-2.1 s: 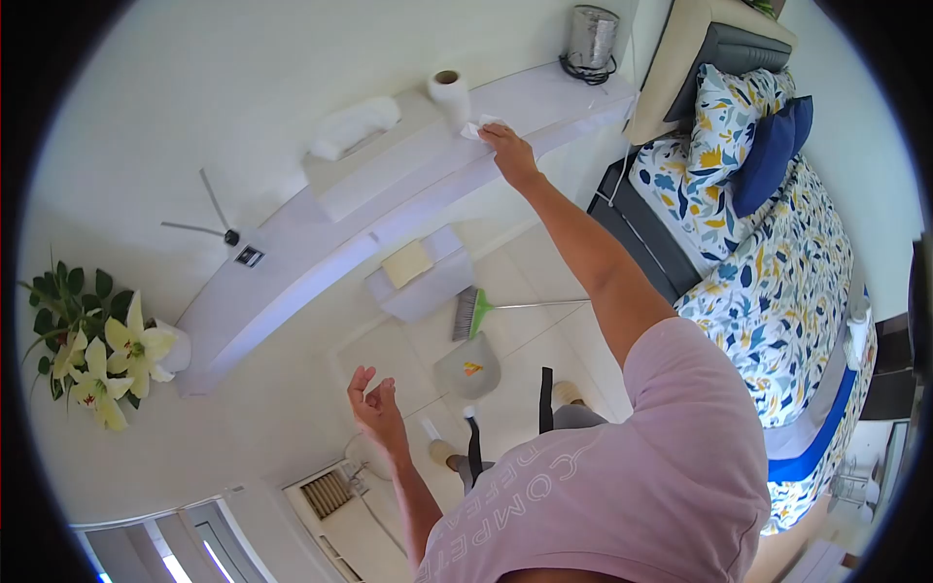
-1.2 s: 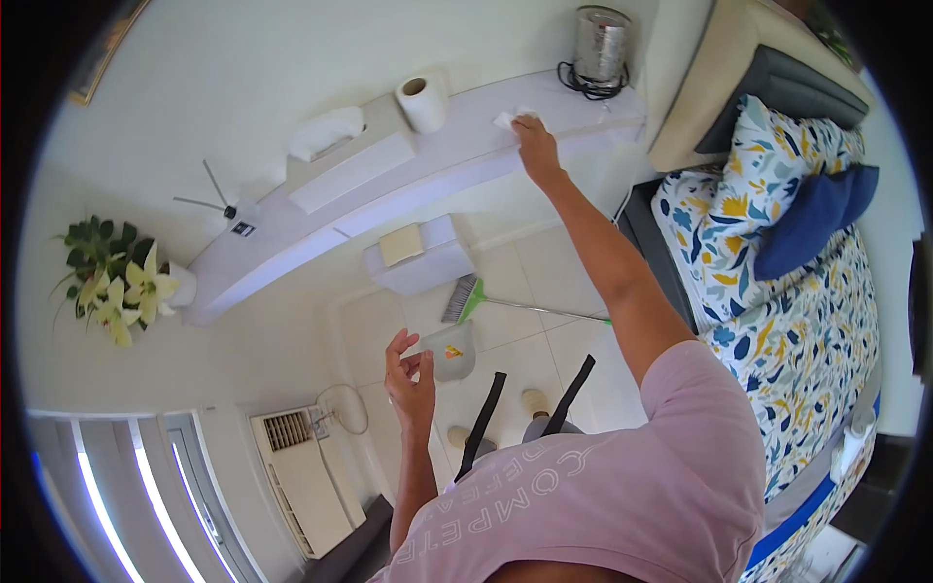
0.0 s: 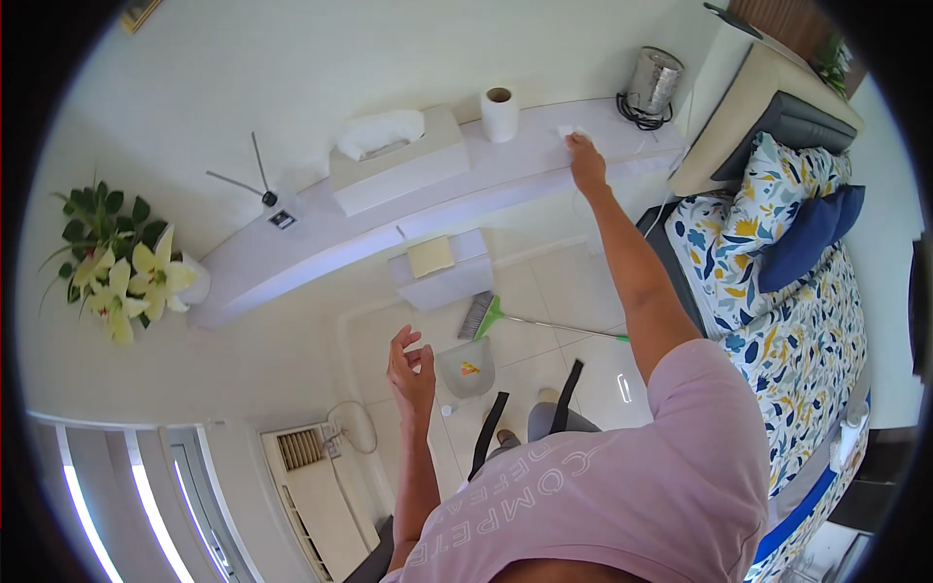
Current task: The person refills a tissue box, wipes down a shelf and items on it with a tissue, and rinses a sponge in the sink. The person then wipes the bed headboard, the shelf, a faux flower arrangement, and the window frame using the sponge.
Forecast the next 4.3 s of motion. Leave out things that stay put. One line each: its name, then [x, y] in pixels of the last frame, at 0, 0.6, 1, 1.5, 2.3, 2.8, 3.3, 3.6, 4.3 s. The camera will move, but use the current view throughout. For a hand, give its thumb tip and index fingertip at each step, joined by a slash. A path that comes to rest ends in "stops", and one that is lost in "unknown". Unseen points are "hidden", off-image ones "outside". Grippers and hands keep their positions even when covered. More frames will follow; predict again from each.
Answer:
crumpled white tissue: [569, 133] [592, 134] [674, 293] outside hidden hidden hidden hidden hidden
white toilet paper roll: [500, 112] [502, 110] [595, 197] outside outside hidden hidden hidden hidden
left hand: [428, 348]/[411, 325] [507, 125]/[493, 94] [611, 214]/[595, 196] outside outside unknown
right hand: [572, 149]/[562, 136] [604, 152]/[588, 142] [682, 297]/[675, 291] [682, 576]/[681, 569] outside unknown

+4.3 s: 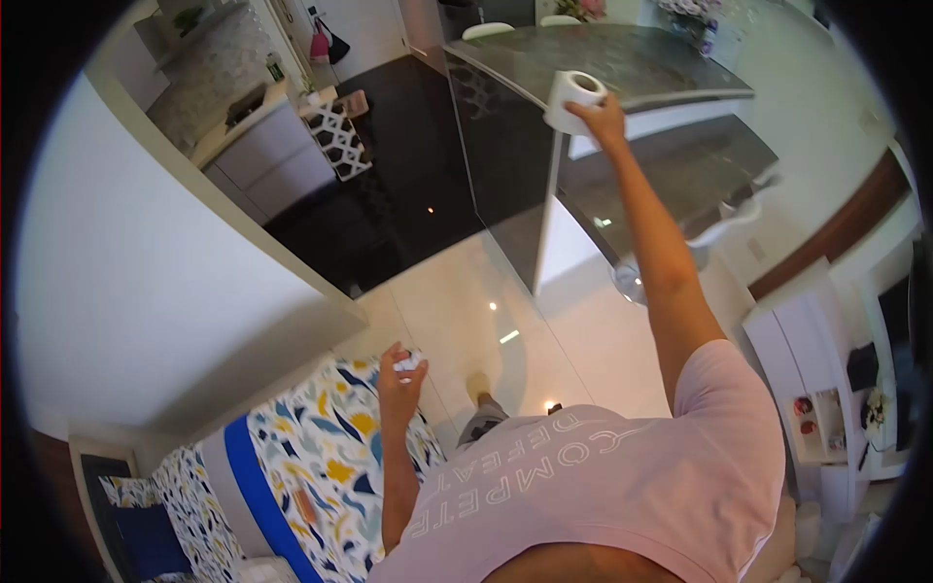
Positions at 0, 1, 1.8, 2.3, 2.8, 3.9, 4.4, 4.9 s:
crumpled white tissue: [408, 363] [339, 90] [246, 104] [213, 112] [186, 146] hidden [161, 181] [162, 178]
white toilet paper roll: [574, 102] [554, 72] stops
gray and yellow sponge cloth: hidden hidden hidden [145, 211] [145, 211] [145, 219] [150, 203] [153, 193]
left hand: [423, 367]/[398, 346] [332, 91]/[350, 93] [247, 106]/[249, 105] [210, 113]/[213, 113] [186, 144]/[188, 143] [146, 222]/[141, 220] [143, 200]/[145, 198] [147, 189]/[149, 189]
right hand: [567, 109]/[591, 97] [347, 79]/[342, 83] [247, 100]/[249, 100] [215, 108]/[217, 107] [184, 142]/[188, 140] [143, 173]/[144, 173] [156, 185]/[156, 178] [156, 183]/[157, 177]

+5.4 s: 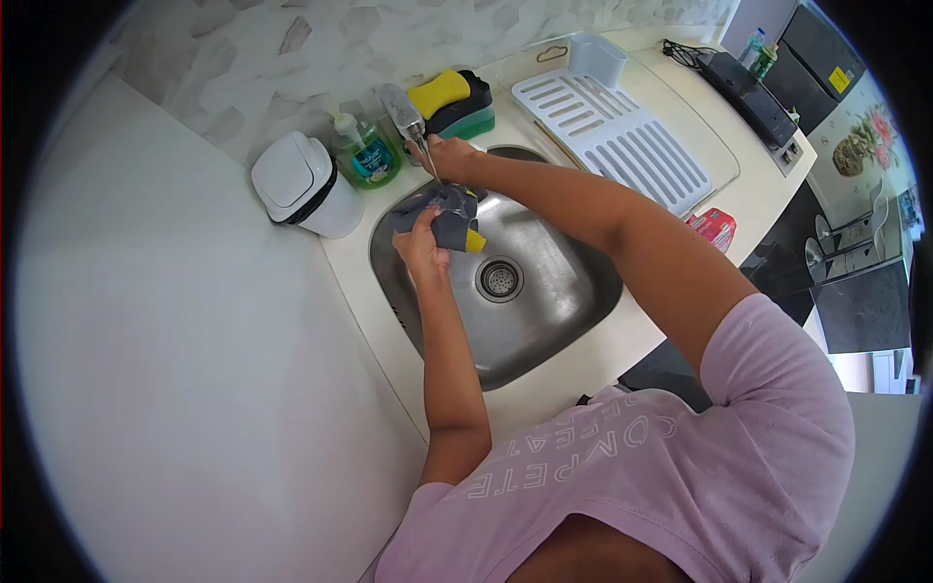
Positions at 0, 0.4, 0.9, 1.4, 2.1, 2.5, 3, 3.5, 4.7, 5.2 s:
crumpled white tissue: [478, 155] [478, 155] hidden hidden hidden hidden [896, 300] [913, 306] hidden hidden
gray and yellow sponge cloth: [448, 220] [462, 233] [494, 273] [531, 274] [810, 260] [862, 260] [882, 276] [901, 308] hidden hidden
left hand: [436, 206]/[419, 196] [462, 218]/[444, 207] [470, 234]/[478, 226] [532, 224]/[515, 220] [830, 243]/[806, 220] [886, 258]/[880, 245] [899, 270]/[900, 269] [913, 303]/[912, 304] unknown
right hand: [437, 173]/[412, 140] [435, 176]/[410, 145] [472, 233]/[477, 230] [553, 236]/[553, 249] [853, 242]/[845, 253] [885, 255]/[879, 261] [898, 296]/[899, 301] unknown

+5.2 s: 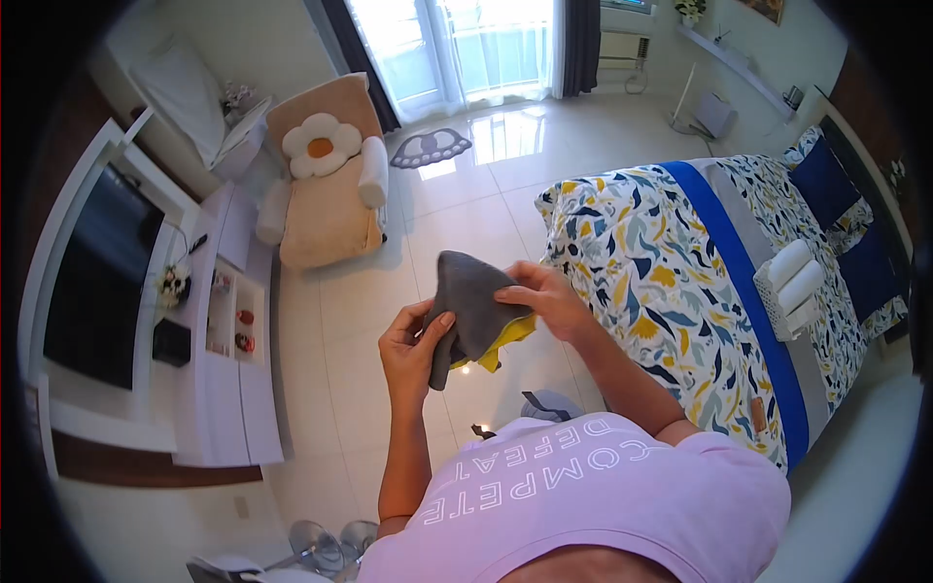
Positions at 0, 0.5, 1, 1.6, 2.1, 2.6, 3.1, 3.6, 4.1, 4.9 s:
gray and yellow sponge cloth: [475, 312] [481, 111] [551, 52] [637, 44] [703, 51] [787, 93] [841, 114] [862, 141] [879, 173] [871, 200]
left hand: [450, 322]/[436, 304] [486, 105]/[488, 105] [550, 46]/[557, 47] [637, 38]/[639, 39] [705, 52]/[706, 51] [767, 78]/[770, 75] [821, 101]/[823, 99] [838, 118]/[839, 111] [850, 136]/[852, 128] [851, 138]/[854, 129]
right hand: [501, 297]/[498, 284] [490, 90]/[485, 93] [559, 39]/[554, 49] [645, 38]/[641, 45] [712, 55]/[705, 51] [789, 91]/[793, 95] [836, 111]/[840, 112] [857, 135]/[861, 143] [878, 170]/[881, 174] [871, 195]/[872, 204]

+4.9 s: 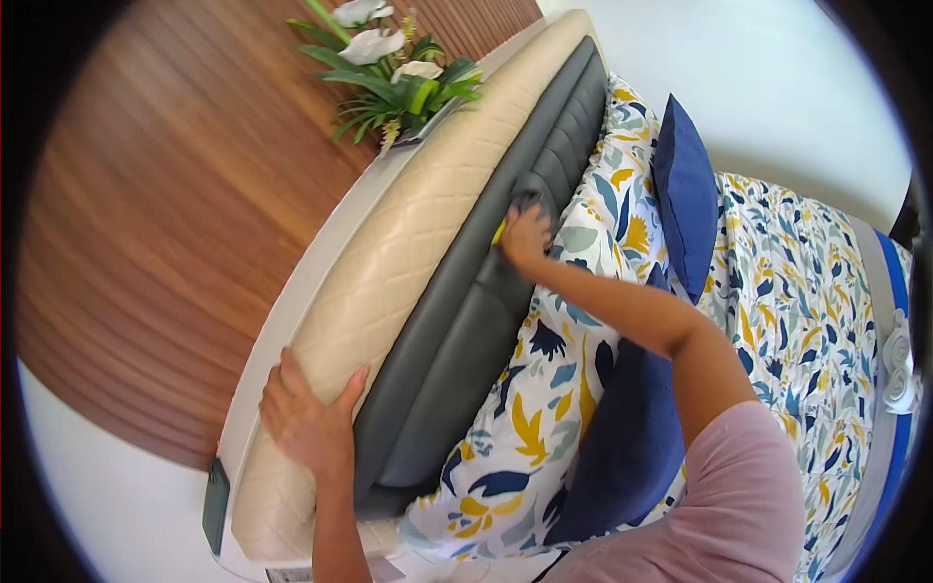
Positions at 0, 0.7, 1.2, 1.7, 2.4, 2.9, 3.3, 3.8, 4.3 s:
gray and yellow sponge cloth: [523, 211] [283, 288] [288, 365] outside outside outside outside outside outside
left hand: [357, 367]/[285, 349] [338, 389]/[296, 379] outside outside outside outside outside outside outside
right hand: [506, 209]/[533, 205] [268, 330]/[282, 306] [296, 360]/[273, 334] outside outside outside outside outside outside

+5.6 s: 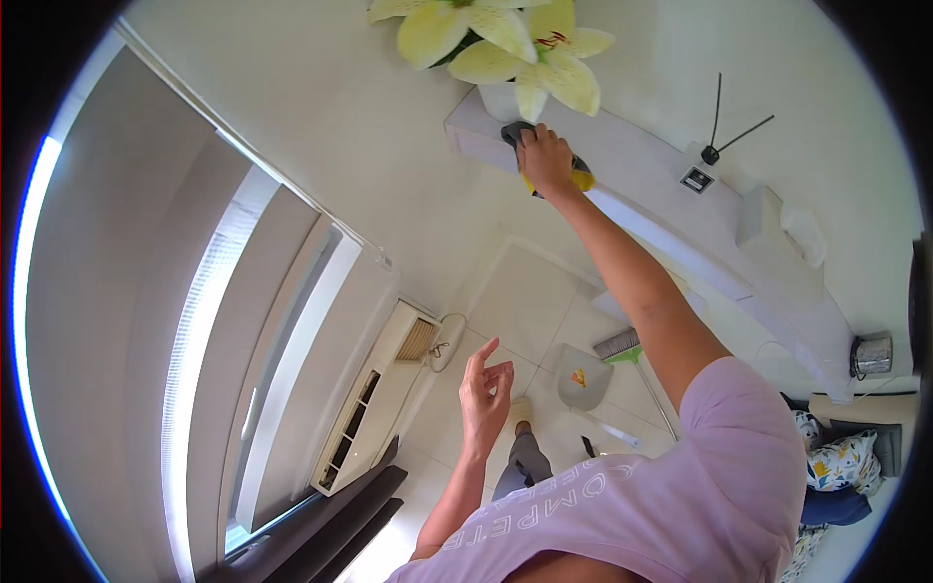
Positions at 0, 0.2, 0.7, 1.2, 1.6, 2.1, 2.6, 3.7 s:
gray and yellow sponge cloth: [547, 157] [484, 139] [548, 159] [614, 178] [501, 27] [445, 27] [603, 18] [492, 142]
left hand: [506, 368]/[495, 342] [488, 357]/[476, 333] [463, 358]/[452, 335] [461, 206]/[459, 180] [417, 6]/[475, 4] [432, 13]/[467, 0] [457, 15]/[468, 6] [460, 245]/[466, 237]
right hand: [520, 145]/[527, 139] [467, 128]/[471, 120] [538, 163]/[527, 143] [610, 169]/[601, 139] [527, 57]/[495, 20] [481, 51]/[441, 18] [615, 50]/[614, 5] [483, 148]/[466, 138]

